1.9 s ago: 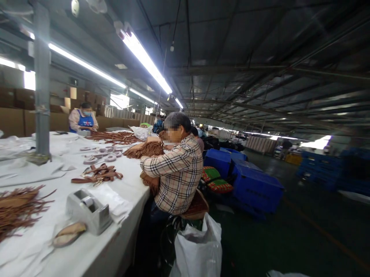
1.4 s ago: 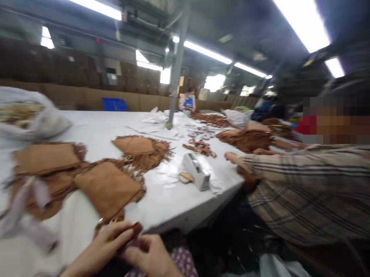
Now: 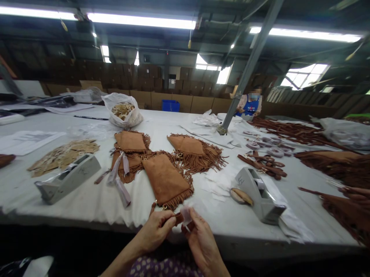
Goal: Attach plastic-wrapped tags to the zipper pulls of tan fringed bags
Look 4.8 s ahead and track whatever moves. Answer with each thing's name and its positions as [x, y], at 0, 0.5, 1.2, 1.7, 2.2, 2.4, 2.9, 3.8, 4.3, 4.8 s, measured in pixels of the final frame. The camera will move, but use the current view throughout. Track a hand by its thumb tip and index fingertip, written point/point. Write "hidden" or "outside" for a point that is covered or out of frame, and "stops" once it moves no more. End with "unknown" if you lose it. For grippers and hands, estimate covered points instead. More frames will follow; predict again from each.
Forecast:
long translucent plastic sleeve: [186, 215] [187, 216] [185, 216] [184, 216] [178, 212] [177, 219] [181, 215] [175, 221] [176, 224] [186, 217]
left hand: [177, 217]/[173, 229] [178, 219]/[174, 232] [176, 218]/[173, 230] [177, 219]/[176, 217] [182, 221]/[174, 221] [178, 214]/[172, 222] [171, 210]/[171, 217] [175, 216]/[169, 221] [175, 220]/[171, 218] [171, 211]/[175, 217]
right hand: [191, 207]/[188, 208] [192, 208]/[189, 210] [184, 214]/[180, 212] [187, 209]/[182, 211] [178, 211]/[176, 209] [180, 212]/[180, 214] [185, 212]/[185, 215] [180, 215]/[176, 215] [183, 215]/[181, 216] [192, 210]/[194, 210]

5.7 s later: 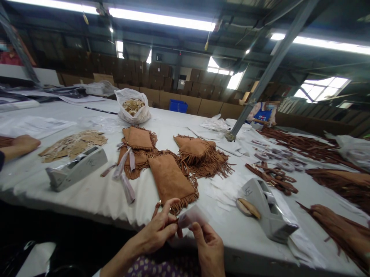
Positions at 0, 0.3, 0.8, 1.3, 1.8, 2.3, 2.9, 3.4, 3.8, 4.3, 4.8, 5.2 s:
tan fringed suede bag with strap: [172, 179] [171, 179] [170, 180] [167, 182] [166, 182] [163, 184] stops
long translucent plastic sleeve: [193, 218] [189, 220] [186, 224] [144, 252] [132, 245] [123, 250] [129, 245] [133, 242] [126, 253] [125, 252] [125, 254] [129, 245]
left hand: [178, 226]/[179, 201] [180, 232]/[182, 204] [169, 223]/[175, 224] [147, 212]/[152, 226] [133, 249]/[137, 252] [129, 242]/[128, 257] [141, 228]/[142, 238] [147, 215]/[146, 225] [146, 212]/[146, 220] [137, 230]/[136, 245] [139, 229]/[140, 240] [140, 225]/[140, 237]
right hand: [192, 221]/[188, 219] [183, 224]/[182, 219] [175, 229]/[180, 219] [164, 227]/[159, 223] [161, 216]/[157, 219] [149, 212]/[149, 216] [155, 215]/[151, 211] [157, 215]/[153, 214] [145, 215]/[142, 224] [149, 208]/[149, 218] [142, 223]/[143, 232] [139, 224]/[141, 228]

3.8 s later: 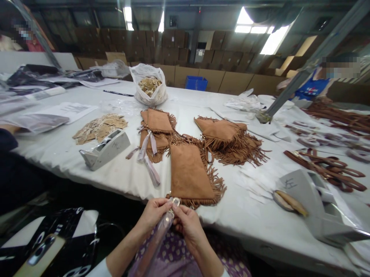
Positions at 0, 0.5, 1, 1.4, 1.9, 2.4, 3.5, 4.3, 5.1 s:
long translucent plastic sleeve: [158, 237] [157, 236] [158, 238] [161, 230] [167, 217] [171, 215] [177, 210] hidden hidden
left hand: [175, 201]/[175, 208] [167, 217]/[167, 230] [169, 217]/[170, 226] [169, 212]/[169, 222] [168, 211]/[172, 208] [168, 215]/[174, 209] [180, 209]/[181, 213] unknown
right hand: [173, 204]/[171, 210] [177, 197]/[176, 205] [171, 211]/[172, 218] [168, 211]/[170, 214] [169, 208]/[170, 213] [171, 205]/[172, 212] [179, 202]/[181, 211] outside outside

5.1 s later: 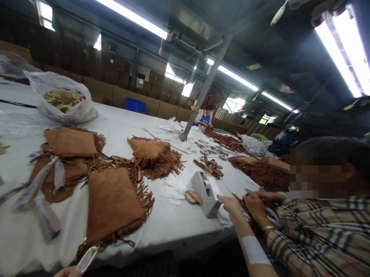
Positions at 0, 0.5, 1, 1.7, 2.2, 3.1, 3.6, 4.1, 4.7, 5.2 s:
long translucent plastic sleeve: hidden hidden [78, 263] [77, 262] [77, 262] [85, 259] outside outside outside outside
right hand: [216, 193]/[218, 198] [220, 209]/[219, 215] unknown

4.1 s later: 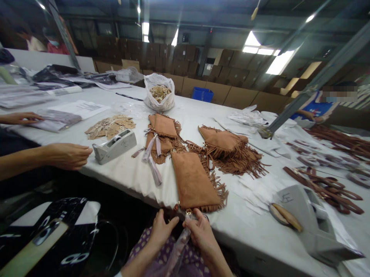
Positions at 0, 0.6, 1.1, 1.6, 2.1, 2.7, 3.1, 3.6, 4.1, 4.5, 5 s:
long translucent plastic sleeve: [179, 248] [196, 244] stops
translucent plastic sleeve: hidden hidden hidden hidden [240, 237] [224, 219] [222, 219] [220, 219] stops
left hand: [178, 216]/[170, 211] [182, 227]/[179, 231] [205, 221]/[210, 225] [209, 214]/[208, 219] [214, 220]/[212, 223] [211, 222]/[212, 226] [211, 221]/[212, 225] [209, 220]/[210, 226] [209, 220]/[210, 225] [207, 219]/[207, 220] [207, 221]/[212, 218]
right hand: [185, 216]/[189, 208] [183, 220]/[177, 213] [217, 221]/[212, 218] [239, 244]/[236, 230] [244, 227]/[242, 236] [230, 216]/[229, 222] [230, 214]/[227, 221] [227, 214]/[226, 222] [227, 213]/[223, 221] [224, 213]/[218, 223] [225, 210]/[220, 220]

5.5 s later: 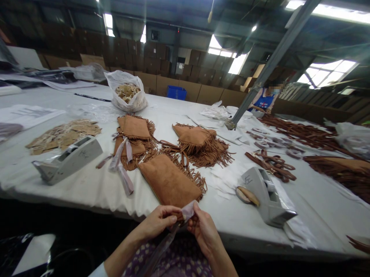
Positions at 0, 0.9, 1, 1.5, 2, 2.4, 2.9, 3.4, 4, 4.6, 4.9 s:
translucent plastic sleeve: [188, 211] [177, 221] [166, 236] [159, 242] [167, 238] [164, 242] [161, 238] [162, 236] [162, 231] [158, 237] [155, 239]
left hand: [180, 218]/[185, 214] [168, 216]/[165, 209] [156, 210]/[157, 219] [165, 232]/[162, 242] [169, 236]/[169, 212] [166, 234]/[164, 204] [159, 236]/[160, 240] [161, 237]/[160, 240] [167, 223]/[166, 226] [166, 216]/[166, 225] [165, 219]/[163, 223]
right hand: [193, 201]/[189, 213] [174, 222]/[171, 220] [172, 229]/[165, 223] [180, 224]/[172, 210] [177, 231]/[172, 221] [168, 232]/[163, 225] [167, 232]/[164, 237] [169, 229]/[164, 226] [178, 222]/[167, 217] [167, 226]/[164, 231] [160, 226]/[158, 230]

